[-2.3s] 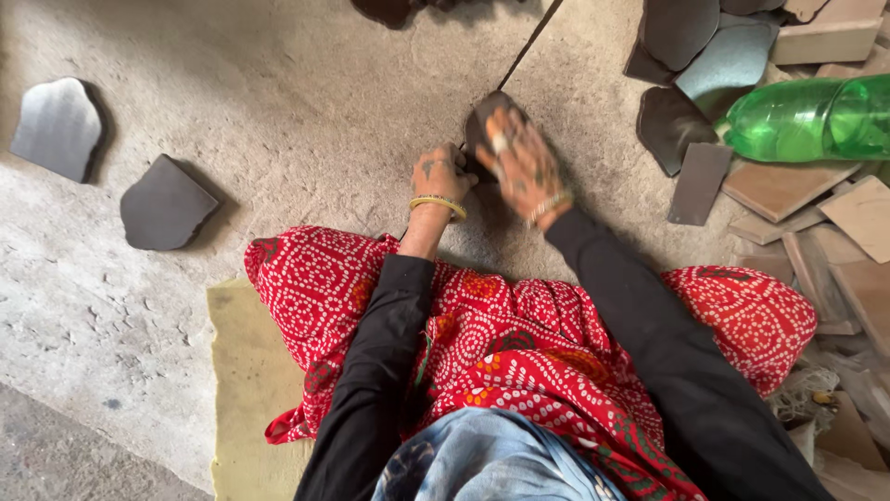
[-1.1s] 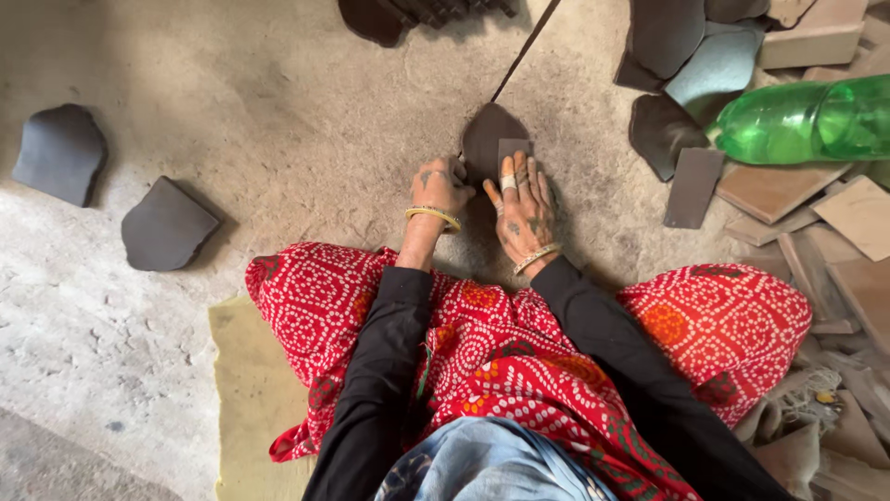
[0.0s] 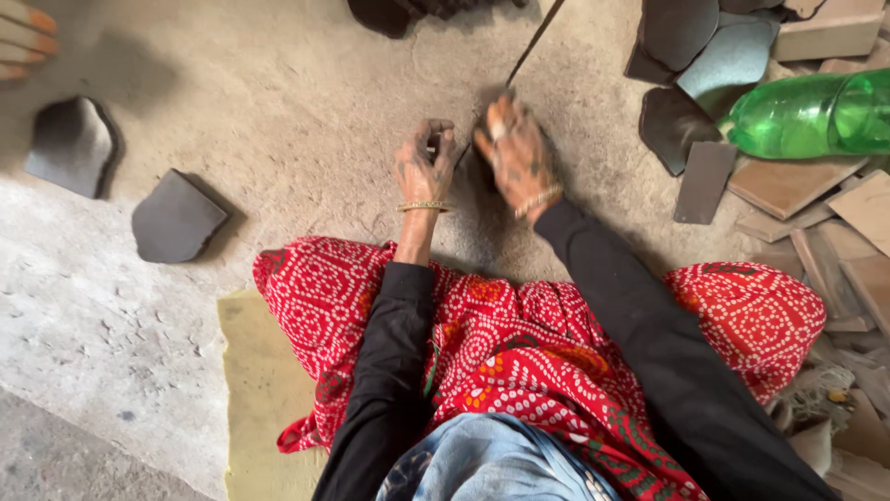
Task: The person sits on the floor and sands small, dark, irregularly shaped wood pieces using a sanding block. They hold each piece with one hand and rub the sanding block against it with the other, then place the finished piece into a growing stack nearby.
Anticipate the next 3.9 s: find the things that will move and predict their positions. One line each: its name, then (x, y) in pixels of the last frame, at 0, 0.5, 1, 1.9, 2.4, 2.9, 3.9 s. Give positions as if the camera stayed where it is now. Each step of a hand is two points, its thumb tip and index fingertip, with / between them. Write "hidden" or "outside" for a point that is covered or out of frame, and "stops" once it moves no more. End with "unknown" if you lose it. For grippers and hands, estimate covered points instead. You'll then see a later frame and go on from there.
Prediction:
dark shield-shaped wood piece: (491, 122) (491, 122) (505, 145) (514, 146) (519, 144) (526, 140) (529, 135)
left hand: (446, 129)/(445, 125) (470, 120)/(468, 111) (504, 108)/(499, 101) (541, 116)/(541, 107) (537, 120)/(537, 111) (540, 123)/(539, 113) (536, 124)/(531, 111)
right hand: (503, 148)/(497, 116) (506, 201)/(500, 165) (521, 182)/(523, 147) (539, 182)/(545, 147) (537, 182)/(543, 147) (541, 188)/(545, 148) (535, 183)/(534, 154)

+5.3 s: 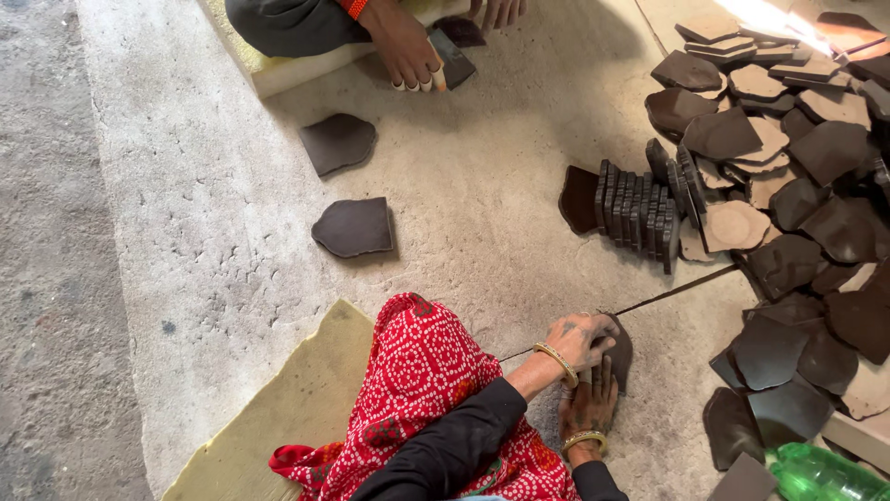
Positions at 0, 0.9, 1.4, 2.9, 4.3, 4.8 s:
left hand: (608, 342)/(612, 330) (608, 344)/(612, 333) (602, 297)/(585, 324) (589, 323)/(608, 277) (580, 331)/(589, 311) (549, 393)/(546, 384)
right hand: (570, 377)/(585, 355) (568, 380)/(584, 355) (570, 379)/(586, 346) (571, 375)/(582, 355) (560, 369)/(574, 336) (564, 372)/(574, 346)

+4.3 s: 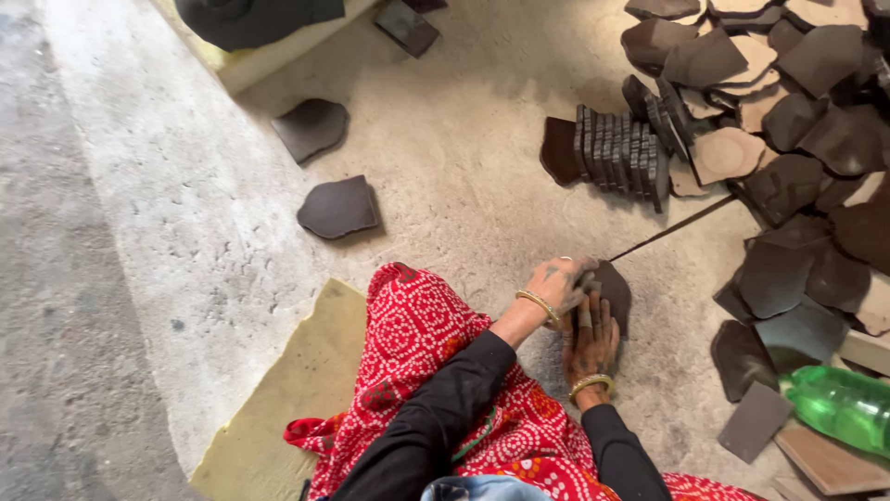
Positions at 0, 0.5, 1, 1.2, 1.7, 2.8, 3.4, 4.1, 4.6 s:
left hand: (584, 286)/(591, 264) (561, 351)/(558, 343) (549, 383)/(549, 378) (558, 380)/(555, 375) (362, 178)/(402, 141) (516, 310)/(521, 307) (496, 336)/(503, 312) (467, 225)/(508, 219) (511, 235)/(538, 240)
right hand: (569, 326)/(578, 292) (573, 328)/(580, 301) (556, 336)/(556, 309) (558, 329)/(559, 304) (699, 352)/(666, 314) (606, 315)/(597, 314) (585, 319)/(585, 316) (555, 326)/(582, 309) (555, 345)/(576, 310)

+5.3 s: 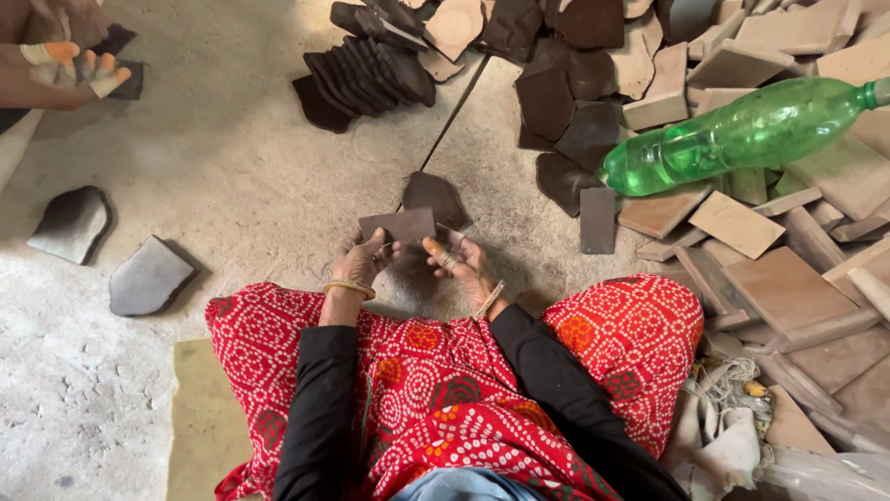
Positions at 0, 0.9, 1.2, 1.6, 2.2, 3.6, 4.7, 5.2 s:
dark shield-shaped wood piece: (434, 199) (441, 199) (425, 199) (438, 206) (441, 192) (441, 226) (442, 227) (450, 224)
rectangular sanding block: (398, 227) (459, 223) (458, 225) (440, 261) (458, 227) (457, 231) (445, 243) (443, 220)
left hand: (382, 230)/(380, 226) (422, 221)/(456, 167) (423, 226)/(404, 181) (451, 228)/(449, 210) (466, 195)/(467, 195) (435, 238)/(422, 217) (428, 254)/(415, 228) (438, 247)/(425, 222)
right hand: (436, 255)/(432, 232) (473, 213)/(471, 216) (472, 214)/(471, 214) (451, 243)/(451, 238) (483, 228)/(479, 221) (479, 246)/(480, 220) (468, 283)/(458, 245) (454, 243)/(458, 213)

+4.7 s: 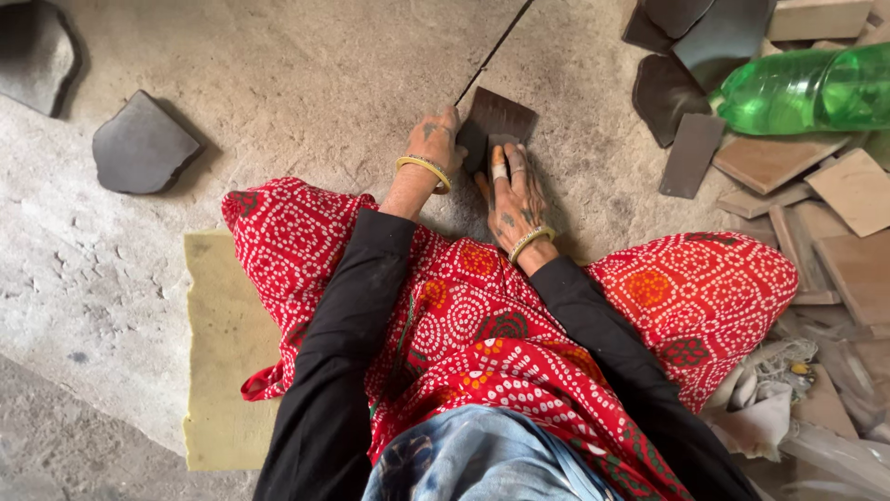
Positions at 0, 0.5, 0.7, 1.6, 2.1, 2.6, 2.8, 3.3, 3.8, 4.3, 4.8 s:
dark shield-shaped wood piece: (494, 128) (499, 123) (490, 116) (495, 112) (493, 111) (494, 110) (497, 111) (494, 114) (492, 133) stops
rectangular sanding block: (503, 153) (512, 119) (515, 106) (525, 113) (531, 91) (532, 91) (530, 113) hidden hidden hidden hidden
left hand: (462, 153)/(452, 118) (473, 145)/(463, 111) (480, 141)/(473, 119) (478, 147)/(477, 121) (479, 146)/(475, 123) (477, 141)/(474, 117) (474, 150)/(476, 127) (469, 146)/(469, 125) (424, 100)/(429, 83) (405, 74)/(410, 60) (447, 95)/(445, 73)
right hand: (504, 195)/(503, 150) (499, 146)/(512, 111) (505, 133)/(509, 98) (514, 151)/(520, 100) (502, 120)/(532, 80) (505, 127)/(530, 81) (515, 159)/(526, 105) (501, 148)/(497, 90) (479, 144)/(481, 93) (456, 159)/(479, 101) (470, 180)/(484, 128)

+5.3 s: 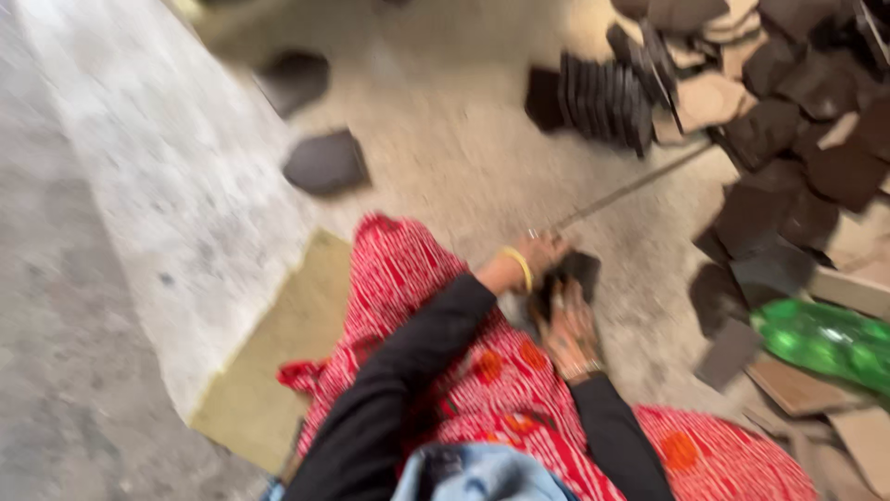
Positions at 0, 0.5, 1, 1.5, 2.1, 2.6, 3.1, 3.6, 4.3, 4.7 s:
left hand: (538, 277)/(577, 230) (530, 267)/(552, 209) (512, 254)/(545, 203) (518, 261)/(538, 208) (523, 265)/(542, 204) (524, 253)/(541, 203) (493, 279)/(508, 200) (489, 270)/(509, 195) (499, 262)/(530, 204) (488, 267)/(500, 229)
right hand: (536, 313)/(561, 278) (527, 294)/(553, 257) (528, 287)/(571, 258) (524, 280)/(570, 255) (527, 286)/(550, 250) (517, 300)/(543, 260) (496, 269)/(537, 237) (486, 276)/(521, 234) (504, 296)/(557, 275) (524, 284)/(576, 270)

